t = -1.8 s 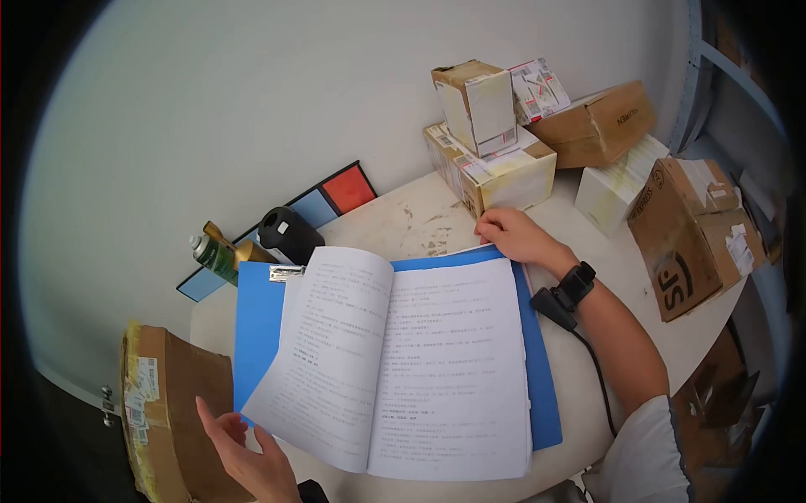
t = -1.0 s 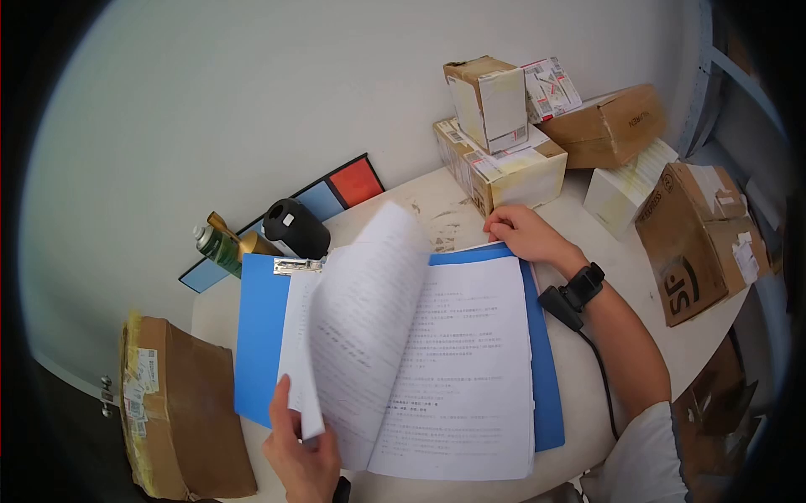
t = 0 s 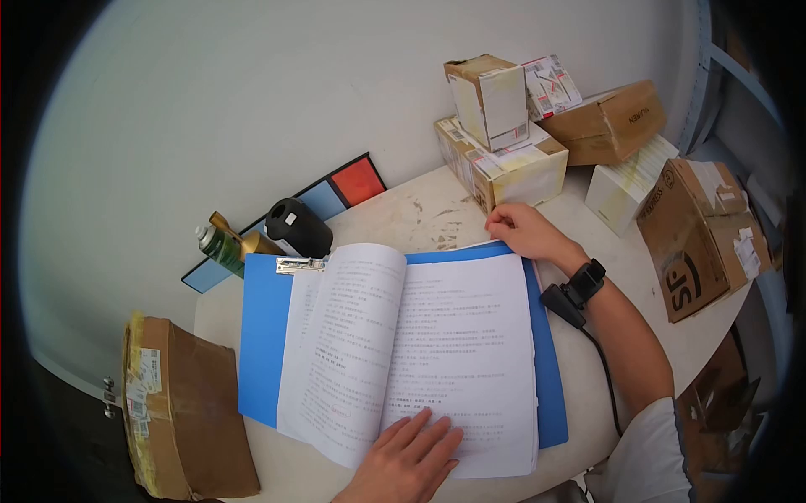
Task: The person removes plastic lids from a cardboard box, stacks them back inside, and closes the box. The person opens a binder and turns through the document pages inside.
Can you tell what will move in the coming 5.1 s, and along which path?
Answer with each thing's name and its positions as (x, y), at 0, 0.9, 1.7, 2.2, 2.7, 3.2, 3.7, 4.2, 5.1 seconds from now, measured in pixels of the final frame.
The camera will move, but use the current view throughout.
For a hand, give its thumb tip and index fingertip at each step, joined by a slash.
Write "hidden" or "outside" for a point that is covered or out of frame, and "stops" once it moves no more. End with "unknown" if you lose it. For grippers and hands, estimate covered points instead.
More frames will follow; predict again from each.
left hand: (454, 466)/(456, 425) (453, 484)/(461, 422) (281, 412)/(233, 378) (456, 482)/(459, 421) (436, 456)/(439, 419) (460, 477)/(469, 420) (405, 441)/(405, 410) (357, 416)/(353, 415) (413, 446)/(440, 414)

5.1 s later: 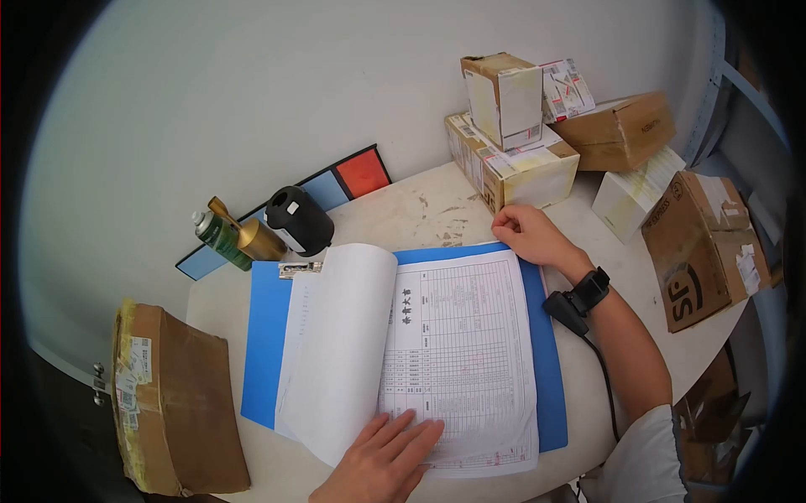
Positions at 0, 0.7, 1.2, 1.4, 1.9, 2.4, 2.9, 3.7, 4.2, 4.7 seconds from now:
left hand: (414, 448)/(444, 416) (452, 479)/(460, 419) (339, 426)/(306, 383) (270, 430)/(201, 400) (452, 479)/(455, 415) (332, 421)/(298, 382) (453, 478)/(467, 420) (272, 433)/(218, 392) (454, 470)/(456, 417) (446, 461)/(445, 419)

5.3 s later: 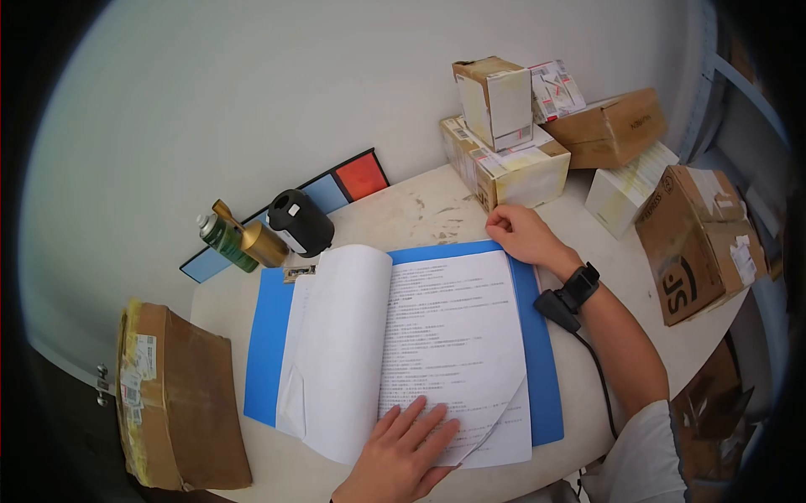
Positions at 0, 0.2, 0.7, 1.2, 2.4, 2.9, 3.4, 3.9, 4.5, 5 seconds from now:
blue binder with printed pages: (389, 355) (390, 353) (383, 353) (373, 361) (387, 351) (388, 351) stops
left hand: (445, 452)/(455, 423) (395, 431)/(384, 391) (381, 449)/(372, 404) (441, 459)/(456, 420) (261, 411)/(209, 366) (448, 464)/(447, 408) (252, 408)/(194, 373) (447, 451)/(445, 399) (470, 464)/(478, 405) (457, 466)/(466, 409)

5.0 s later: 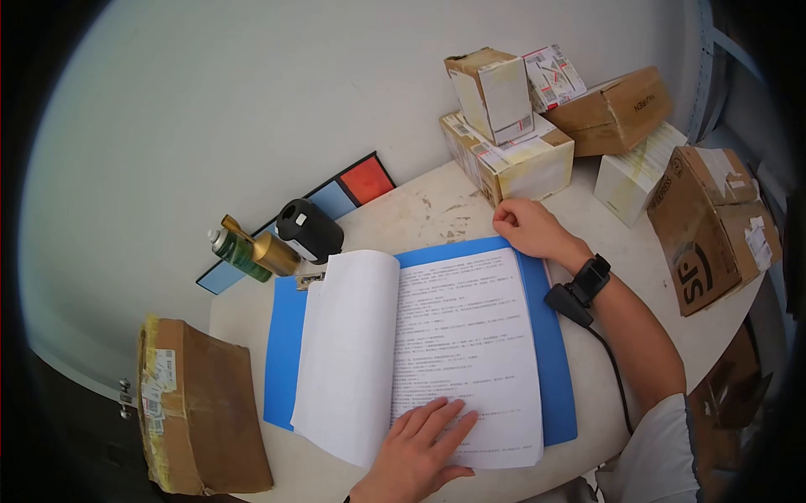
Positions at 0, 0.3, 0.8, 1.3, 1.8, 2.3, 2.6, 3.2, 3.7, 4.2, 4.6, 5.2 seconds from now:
left hand: (468, 467)/(475, 410) (292, 415)/(239, 374) (473, 476)/(482, 414) (459, 462)/(472, 415) (288, 419)/(231, 383) (467, 445)/(467, 395) (305, 410)/(248, 371) (481, 447)/(478, 395) (452, 445)/(446, 391) (466, 470)/(474, 412) (264, 426)/(221, 399) (461, 469)/(466, 407)

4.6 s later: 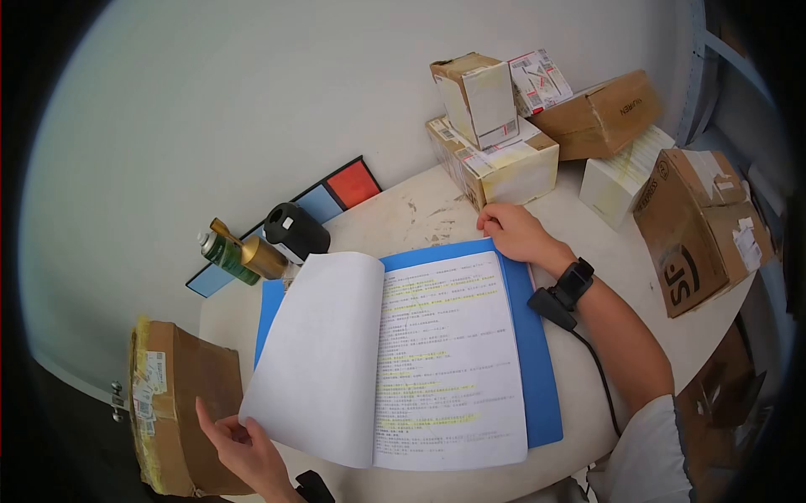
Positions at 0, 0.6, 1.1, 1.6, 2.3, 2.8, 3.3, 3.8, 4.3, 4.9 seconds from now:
left hand: (252, 428)/(210, 401) (446, 471)/(449, 409) (381, 429)/(351, 377) (464, 469)/(466, 412) (363, 440)/(335, 395) (462, 456)/(472, 423) (457, 451)/(436, 446) (477, 465)/(465, 438) (266, 422)/(255, 417) (463, 471)/(468, 415)

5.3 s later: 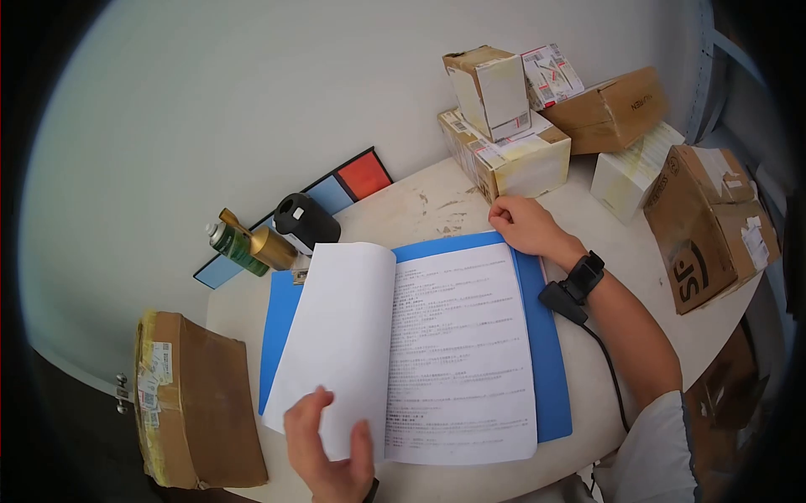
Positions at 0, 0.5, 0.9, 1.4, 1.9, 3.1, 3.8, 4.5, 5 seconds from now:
left hand: (344, 424)/(312, 375) (478, 454)/(480, 403) (302, 429)/(268, 384) (478, 459)/(483, 401) (466, 446)/(459, 440) (476, 464)/(482, 411) (258, 417)/(203, 388) (459, 460)/(461, 405) (280, 406)/(231, 373)

